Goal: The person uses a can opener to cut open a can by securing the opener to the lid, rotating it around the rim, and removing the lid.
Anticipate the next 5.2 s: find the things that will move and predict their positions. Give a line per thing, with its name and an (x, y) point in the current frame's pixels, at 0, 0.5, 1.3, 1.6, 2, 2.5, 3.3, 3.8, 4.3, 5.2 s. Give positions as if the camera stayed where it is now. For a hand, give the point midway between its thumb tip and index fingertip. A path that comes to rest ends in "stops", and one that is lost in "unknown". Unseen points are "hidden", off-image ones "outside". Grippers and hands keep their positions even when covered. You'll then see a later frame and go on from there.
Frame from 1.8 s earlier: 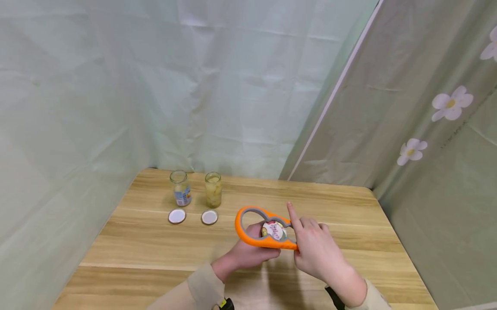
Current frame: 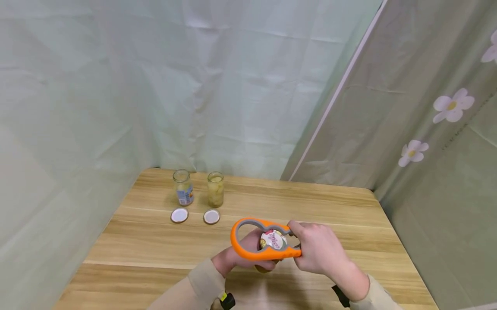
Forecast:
orange and grey jar opener: (266, 240) (265, 240) (270, 230) (270, 229) (272, 229) (277, 229) (281, 229) stops
glass jar of reddish-brown food: (266, 259) (265, 259) (268, 250) (265, 245) (262, 236) (258, 227) (254, 208) (250, 200) (251, 195) (251, 191)
white jar lid with colorful print: (273, 240) (273, 240) (276, 231) (277, 230) (278, 231) (283, 231) stops
left hand: (274, 254) (275, 253) (273, 250) (271, 248) (270, 237) (260, 224) (255, 207) (250, 198) (249, 193) (248, 189)
right hand: (289, 245) (288, 245) (290, 239) (290, 239) (292, 241) (296, 242) stops

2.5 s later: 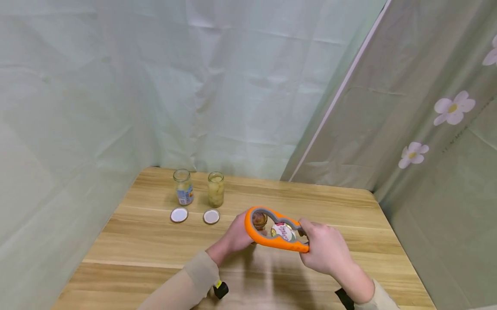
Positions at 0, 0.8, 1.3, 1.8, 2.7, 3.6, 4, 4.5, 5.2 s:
glass jar of reddish-brown food: (258, 227) (254, 208) (251, 200) (251, 194) stops
left hand: (260, 224) (255, 208) (250, 199) (249, 193) (249, 189) (250, 188) (251, 188) (247, 186) (242, 191)

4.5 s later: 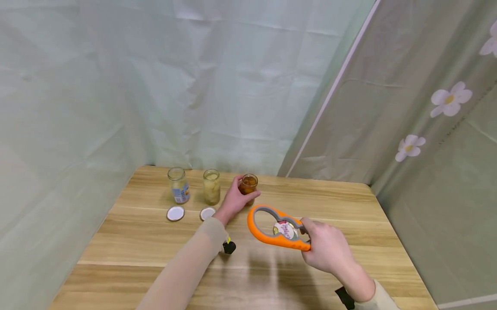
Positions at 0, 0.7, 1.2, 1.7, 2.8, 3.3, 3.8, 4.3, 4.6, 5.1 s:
orange and grey jar opener: (280, 228) (279, 228) (279, 228) (276, 229) (264, 240) (263, 243) (261, 246) (260, 246) (262, 243) (271, 239)
white jar lid with colorful print: (285, 230) (284, 230) (285, 229) (280, 231) (270, 242) (270, 244) (267, 246) (266, 247) (265, 245) (247, 232)
left hand: (244, 183) (239, 188) (230, 197) (237, 217) (260, 237) (260, 237) (260, 240) (260, 240) (258, 240) (240, 236)
right hand: (296, 241) (296, 240) (297, 241) (292, 241) (282, 244) (281, 245) (280, 247) (279, 245) (280, 244) (286, 244)

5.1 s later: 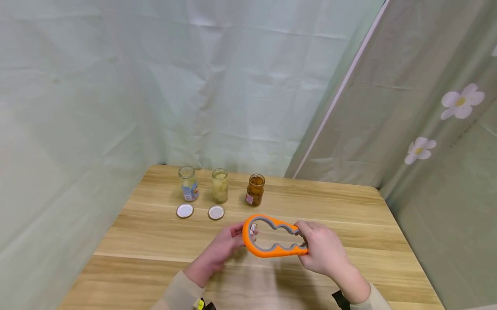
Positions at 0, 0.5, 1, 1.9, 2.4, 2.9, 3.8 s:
orange and grey jar opener: (276, 237) (280, 237) (281, 238) (283, 237) (286, 234) (319, 227) hidden
white jar lid with colorful print: (253, 230) (240, 226) (246, 219) (253, 218) stops
left hand: (246, 233) (237, 225) (241, 218) (249, 218) (250, 216) (245, 220) unknown
right hand: (291, 242) (294, 243) (296, 245) (298, 245) (302, 244) (324, 249) unknown

